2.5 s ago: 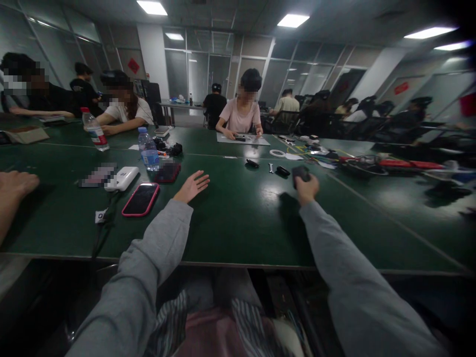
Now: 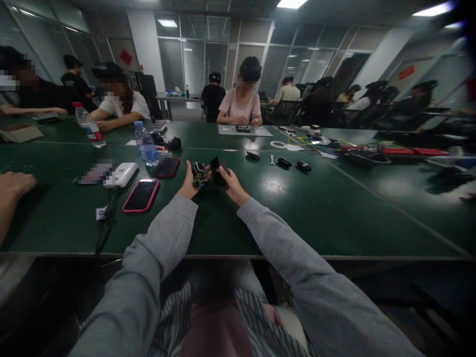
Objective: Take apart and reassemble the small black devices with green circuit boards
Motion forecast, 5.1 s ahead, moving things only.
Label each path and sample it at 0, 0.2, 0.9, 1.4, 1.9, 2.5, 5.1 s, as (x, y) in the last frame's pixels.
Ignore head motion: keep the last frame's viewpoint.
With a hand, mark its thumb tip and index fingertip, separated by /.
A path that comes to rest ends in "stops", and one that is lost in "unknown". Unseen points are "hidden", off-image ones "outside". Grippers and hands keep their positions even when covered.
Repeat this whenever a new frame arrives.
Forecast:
black plastic device case: (217, 172) (219, 172) (208, 180) (208, 183) (208, 183) (208, 183) (292, 158)
green circuit board with components: (199, 175) (199, 174) (191, 170) (195, 169) (208, 162) (219, 164) hidden
left hand: (187, 161)/(203, 163) (187, 160)/(203, 163) (179, 157)/(196, 156) (184, 155)/(198, 155) (188, 147)/(201, 146) (186, 153)/(192, 149) (187, 163)/(193, 164)
right hand: (220, 168)/(221, 167) (217, 172)/(220, 169) (214, 179)/(212, 179) (210, 174)/(207, 164) (205, 176)/(212, 152) (212, 170)/(223, 155) (288, 164)/(299, 158)

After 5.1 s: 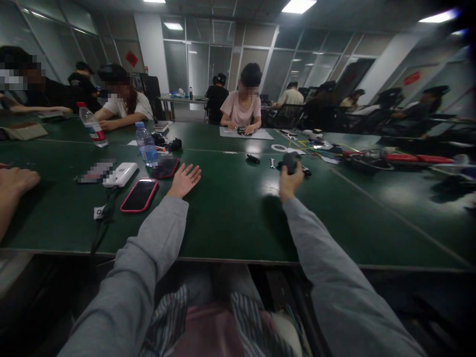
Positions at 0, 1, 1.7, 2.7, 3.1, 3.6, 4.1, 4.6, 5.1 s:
black plastic device case: (291, 163) (204, 180) (214, 181) (207, 181) (221, 174) (219, 177) (215, 182) stops
left hand: (186, 165)/(192, 166) (201, 164)/(213, 168) (205, 167)/(217, 172) (200, 166)/(212, 173) (189, 164)/(202, 167) (185, 163)/(200, 165) stops
right hand: (288, 168)/(299, 163) (215, 172)/(209, 180) (216, 175)/(220, 174) (207, 181)/(212, 176) (223, 170)/(229, 170) (224, 172)/(223, 176) (222, 177)/(219, 182) stops

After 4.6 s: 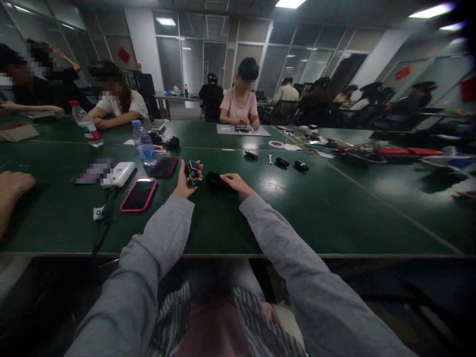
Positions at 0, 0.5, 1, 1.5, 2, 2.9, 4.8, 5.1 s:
green circuit board with components: (193, 173) (194, 173) (194, 173) (199, 168) (215, 160) (225, 175) hidden hidden
right hand: (220, 176)/(218, 179) (221, 177)/(220, 180) (221, 179)/(220, 180) (219, 167)/(220, 158) (212, 171)/(218, 152) (223, 182)/(223, 166) unknown

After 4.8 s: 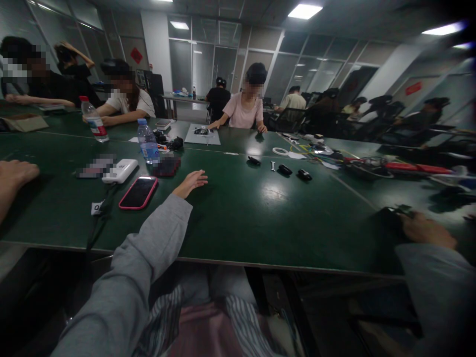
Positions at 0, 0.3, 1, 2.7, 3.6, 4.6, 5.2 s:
black plastic device case: hidden hidden (327, 179) (219, 179) (210, 182) (220, 176) (212, 180)
green circuit board with components: hidden hidden hidden (213, 179) hidden (204, 180) (189, 174)
left hand: (203, 171)/(205, 173) (204, 171)/(205, 173) (207, 171)/(208, 173) (196, 162)/(205, 167) (202, 166)/(213, 174) (194, 165)/(211, 171) (181, 162)/(195, 161)

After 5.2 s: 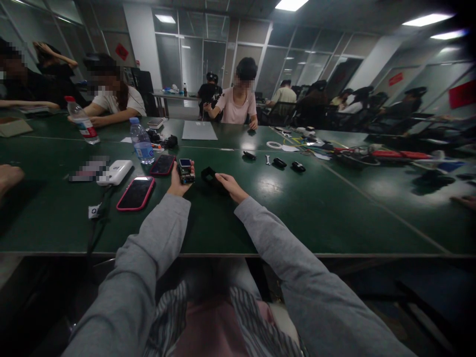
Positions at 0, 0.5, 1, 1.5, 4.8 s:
black plastic device case: (210, 177) (212, 182) (213, 183) (215, 184) (285, 150)
green circuit board with components: (186, 172) (188, 169) (194, 162) (223, 164) hidden
right hand: (215, 174)/(213, 176) (221, 172)/(218, 172) (198, 177)/(197, 156) (219, 159)/(222, 162) (283, 152)/(288, 147)

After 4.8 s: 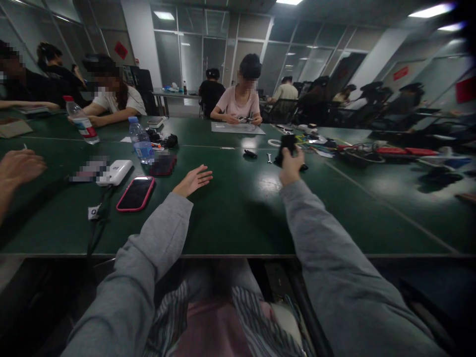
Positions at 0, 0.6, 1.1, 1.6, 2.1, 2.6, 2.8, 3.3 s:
black plastic device case: (288, 149) (206, 175) (208, 175) stops
right hand: (286, 150)/(291, 145) (211, 175)/(217, 168) (213, 173)/(215, 173) (216, 172)/(217, 172) (214, 175)/(216, 172) stops

